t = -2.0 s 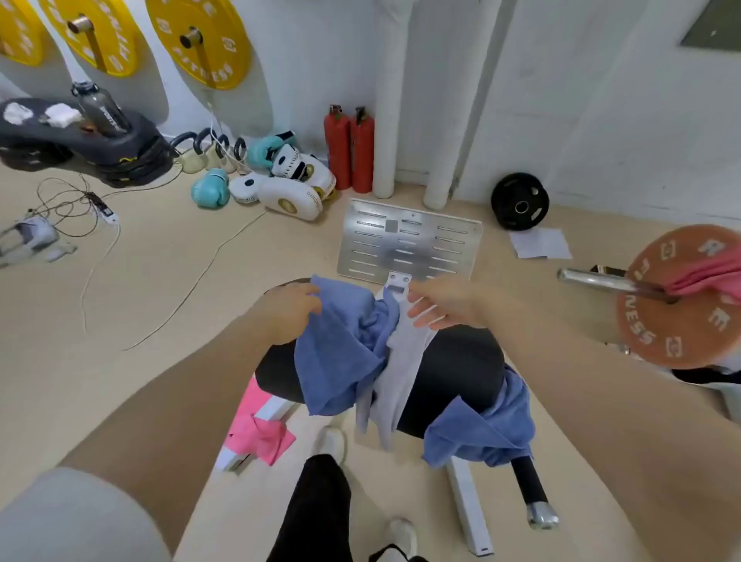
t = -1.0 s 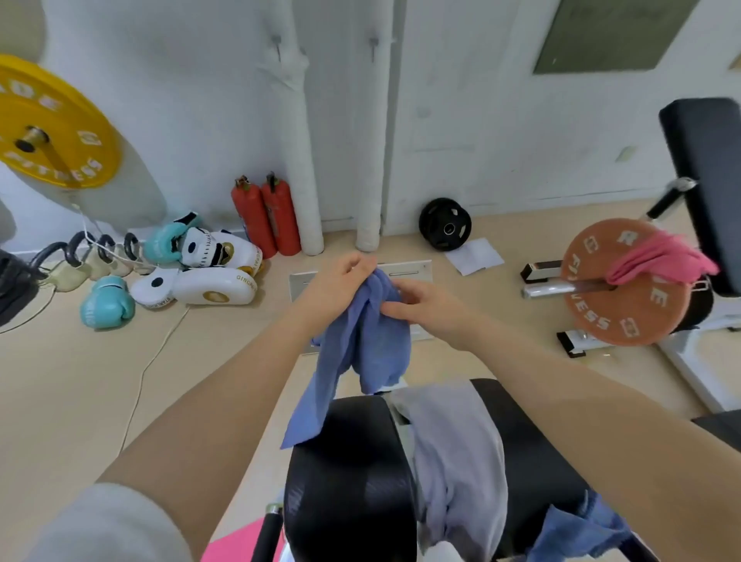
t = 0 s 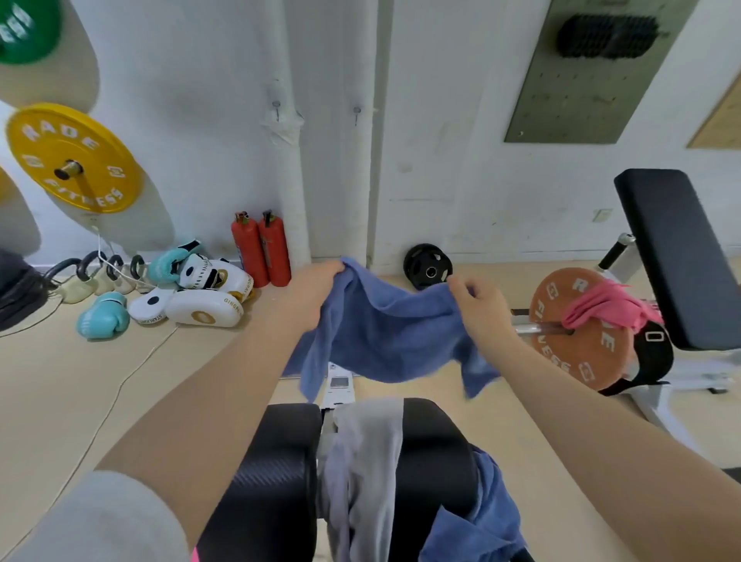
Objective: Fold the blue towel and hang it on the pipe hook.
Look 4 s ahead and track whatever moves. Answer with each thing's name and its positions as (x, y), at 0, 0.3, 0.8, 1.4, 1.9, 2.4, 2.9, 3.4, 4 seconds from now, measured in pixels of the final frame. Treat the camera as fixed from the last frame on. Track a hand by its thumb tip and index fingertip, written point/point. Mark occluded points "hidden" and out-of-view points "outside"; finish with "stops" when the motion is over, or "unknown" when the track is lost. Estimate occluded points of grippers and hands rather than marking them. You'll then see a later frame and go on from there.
blue towel: (391, 334) (416, 377) (466, 348) (498, 389) (474, 354) (502, 421) (460, 442) (436, 445) (469, 473)
left hand: (350, 264)/(348, 272) (458, 285)/(439, 294) (428, 289)/(440, 301) (499, 317)/(472, 327) (432, 293)/(422, 273) (492, 331)/(485, 344) (474, 346)/(482, 315) (426, 324)/(436, 313) (440, 332)/(454, 326)
right hand: (450, 278)/(458, 301) (426, 296)/(418, 296) (501, 292)/(486, 295) (497, 312)/(493, 301) (521, 320)/(520, 320) (506, 323)/(516, 310) (489, 373)/(487, 367) (458, 333)/(448, 341) (461, 350)/(472, 333)

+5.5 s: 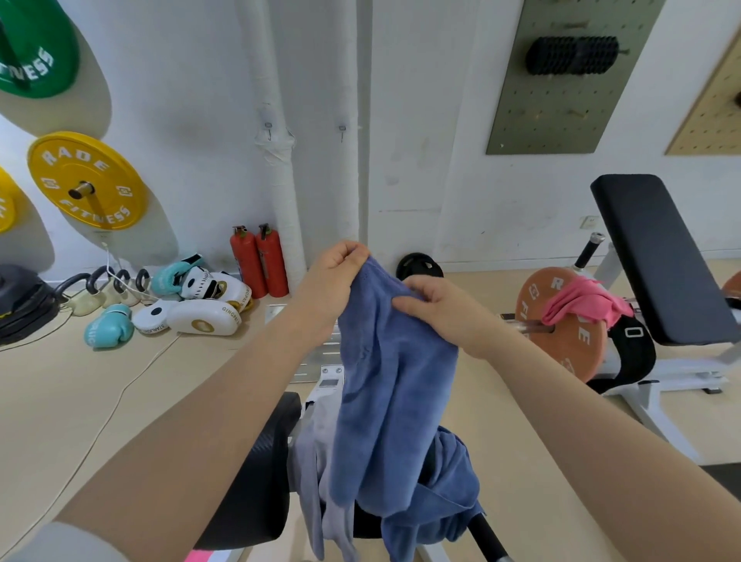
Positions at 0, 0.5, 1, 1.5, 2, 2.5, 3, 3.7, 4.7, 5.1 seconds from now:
blue towel: (390, 388) (389, 358) (377, 375) (337, 358) (281, 359) (282, 382) (256, 364) (294, 366) (309, 336) (325, 325)
left hand: (367, 246)/(376, 257) (357, 232)/(367, 243) (378, 241)/(370, 263) (315, 232)/(331, 237) (315, 316)/(312, 299) (287, 390)/(268, 352) (236, 300)/(226, 317) (260, 308)/(229, 320) (258, 248)/(266, 251) (293, 261)/(300, 263)
right hand: (392, 300)/(388, 304) (388, 300)/(387, 278) (373, 300)/(371, 301) (350, 346)/(341, 340) (355, 307)/(349, 311) (358, 327)/(334, 322) (338, 360)/(357, 374) (393, 289)/(405, 306) (423, 277)/(431, 290) (386, 278)/(395, 268)

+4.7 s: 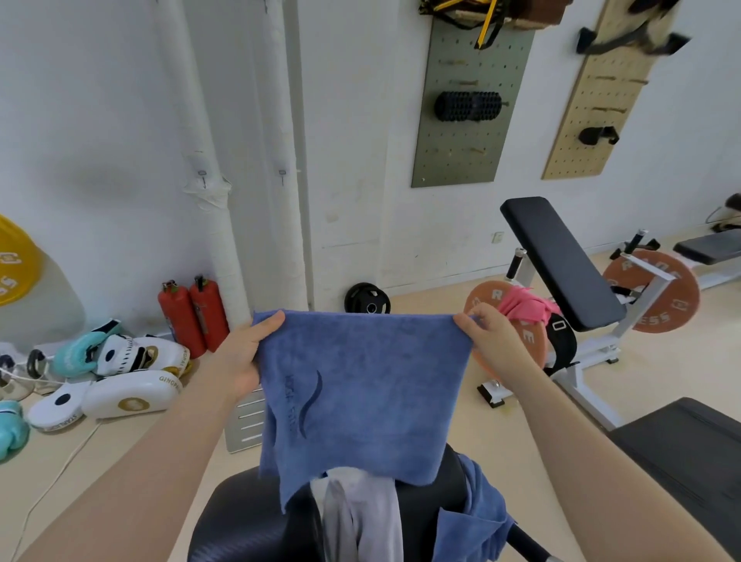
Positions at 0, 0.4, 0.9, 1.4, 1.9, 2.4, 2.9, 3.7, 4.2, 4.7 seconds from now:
blue towel: (361, 394) (371, 379) (352, 459) (419, 518) outside outside outside outside (246, 365) (275, 557)
left hand: (288, 313)/(300, 315) (324, 320)/(328, 320) (375, 353)/(382, 349) (407, 385)/(427, 387) (448, 454)/(479, 461) (419, 536)/(454, 543) (408, 559)/outside (302, 488)/(331, 490) (194, 333)/(206, 328) outside
right hand: (454, 316)/(467, 327) (425, 323)/(428, 312) (383, 376)/(364, 357) (403, 396)/(424, 394) (473, 470)/(497, 510) outside outside (419, 507)/(440, 512) (292, 344)/(296, 336) outside

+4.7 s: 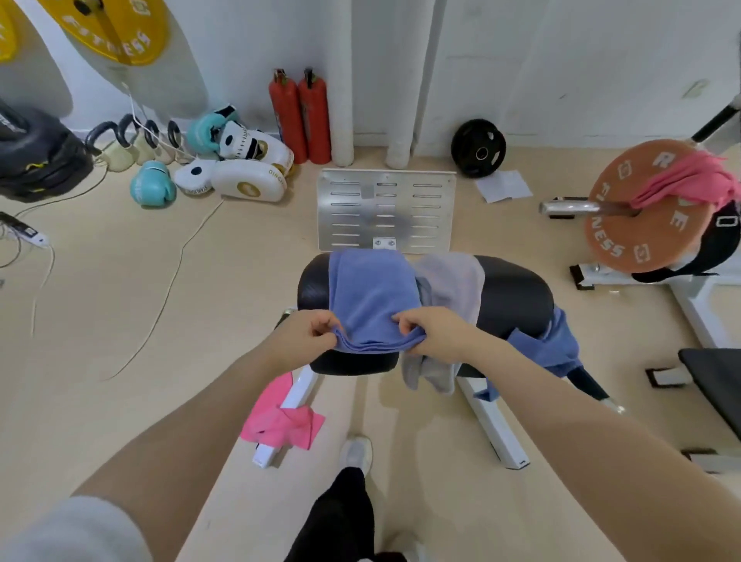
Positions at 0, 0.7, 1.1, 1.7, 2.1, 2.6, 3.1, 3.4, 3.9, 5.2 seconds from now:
blue towel: (372, 299) (372, 319) (363, 294) (360, 288) (351, 276) (355, 296) (364, 324) (352, 313) (361, 256) (346, 311)
left hand: (331, 340)/(340, 343) (331, 274)/(338, 268) (334, 266)/(328, 269) (325, 255)/(325, 270) (331, 222)/(334, 229) (328, 308)/(315, 316) (350, 343)/(352, 349) (322, 322)/(339, 308) (321, 233)/(335, 279) (347, 318)/(352, 269)
right hand: (412, 348)/(415, 340) (372, 348)/(376, 339) (337, 269)/(350, 266) (330, 272)/(336, 275) (382, 277)/(403, 250) (381, 330)/(395, 344) (392, 337)/(399, 302) (408, 330)/(375, 316) (406, 260)/(398, 274) (359, 317)/(361, 309)

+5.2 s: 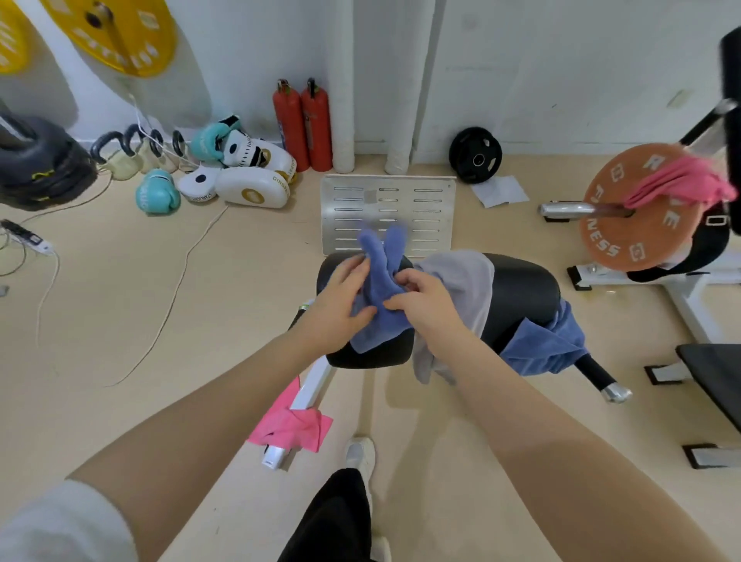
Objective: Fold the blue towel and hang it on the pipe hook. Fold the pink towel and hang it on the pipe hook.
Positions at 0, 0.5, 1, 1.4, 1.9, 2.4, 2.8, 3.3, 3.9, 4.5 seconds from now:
blue towel: (380, 290) (235, 318) outside (33, 101) outside outside outside outside stops
left hand: (373, 303)/(377, 257) (221, 274)/(222, 221) outside (27, 58)/(5, 47) outside outside outside outside (328, 25)/(326, 28) (285, 152)/(285, 156)
right hand: (384, 301)/(385, 294) (193, 255)/(202, 226) outside (20, 50)/outside outside outside outside outside (334, 29)/(338, 34) (274, 179)/(277, 183)

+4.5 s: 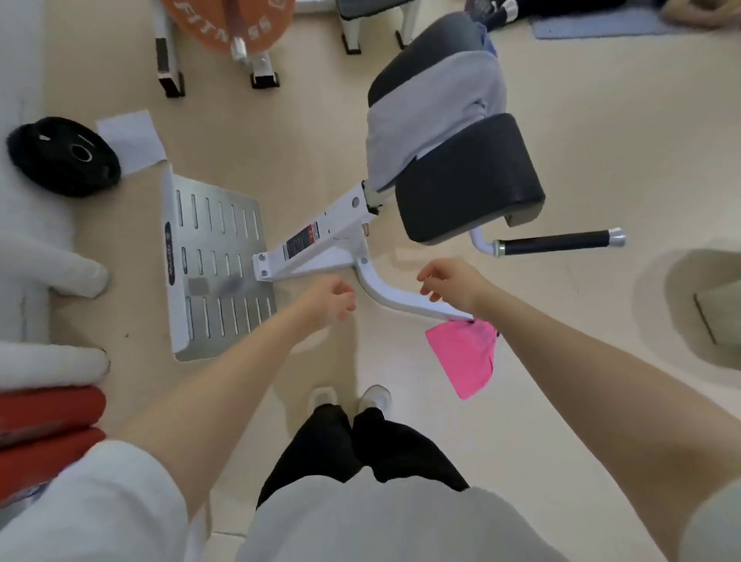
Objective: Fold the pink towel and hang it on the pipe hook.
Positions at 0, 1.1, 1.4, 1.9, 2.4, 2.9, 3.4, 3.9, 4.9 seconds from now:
pink towel: (464, 353) (464, 353) (469, 341) (474, 337) (509, 332) (520, 403) (489, 427) (362, 273) (273, 238)
left hand: (351, 295)/(355, 295) (446, 379)/(443, 374) (428, 387)/(428, 385) (431, 379)/(432, 374) (532, 336)/(523, 317) (539, 345)/(567, 352) (477, 349)/(543, 428) (348, 241)/(522, 223) (196, 238)/(196, 242)
right hand: (429, 280)/(420, 283) (491, 377)/(480, 377) (470, 383)/(463, 371) (465, 359)/(467, 362) (504, 302)/(510, 308) (580, 376)/(568, 362) (513, 419)/(462, 385) (398, 174)/(354, 177) (264, 137)/(269, 141)

